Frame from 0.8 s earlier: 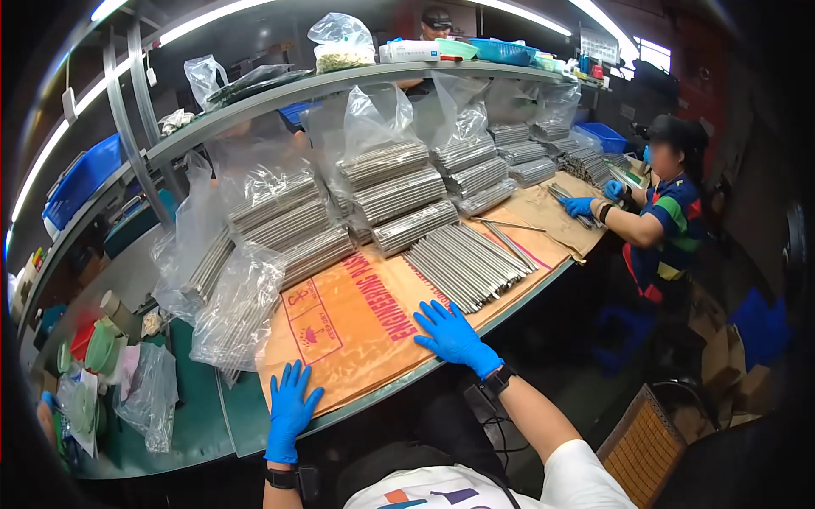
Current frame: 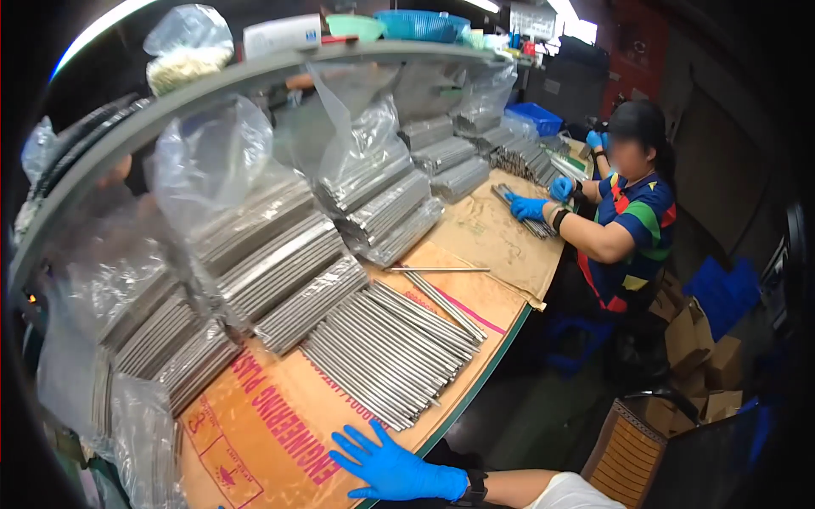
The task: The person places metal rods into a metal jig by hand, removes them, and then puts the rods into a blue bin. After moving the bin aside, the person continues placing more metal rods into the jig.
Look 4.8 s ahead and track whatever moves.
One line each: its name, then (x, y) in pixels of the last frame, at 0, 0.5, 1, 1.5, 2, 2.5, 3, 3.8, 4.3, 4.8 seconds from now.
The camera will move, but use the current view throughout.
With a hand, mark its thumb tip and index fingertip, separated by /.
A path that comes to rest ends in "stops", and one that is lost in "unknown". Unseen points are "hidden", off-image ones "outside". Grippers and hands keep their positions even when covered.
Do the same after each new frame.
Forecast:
left hand: outside/(235, 489) outside (345, 424)/(336, 408) (497, 339)/(487, 335) (558, 255)/(556, 253) (549, 204)/(545, 220) (555, 247)/(555, 270) (663, 340)/(658, 355) (668, 401)/(660, 411) (666, 424)/(659, 432)
right hand: (349, 483)/(334, 446) (385, 501)/(350, 480) (628, 375)/(623, 376) (611, 442)/(607, 441) (650, 401)/(645, 404) (677, 365)/(672, 364) (678, 336)/(676, 338) (681, 296)/(676, 300) (661, 286)/(656, 289) (667, 296)/(662, 299)

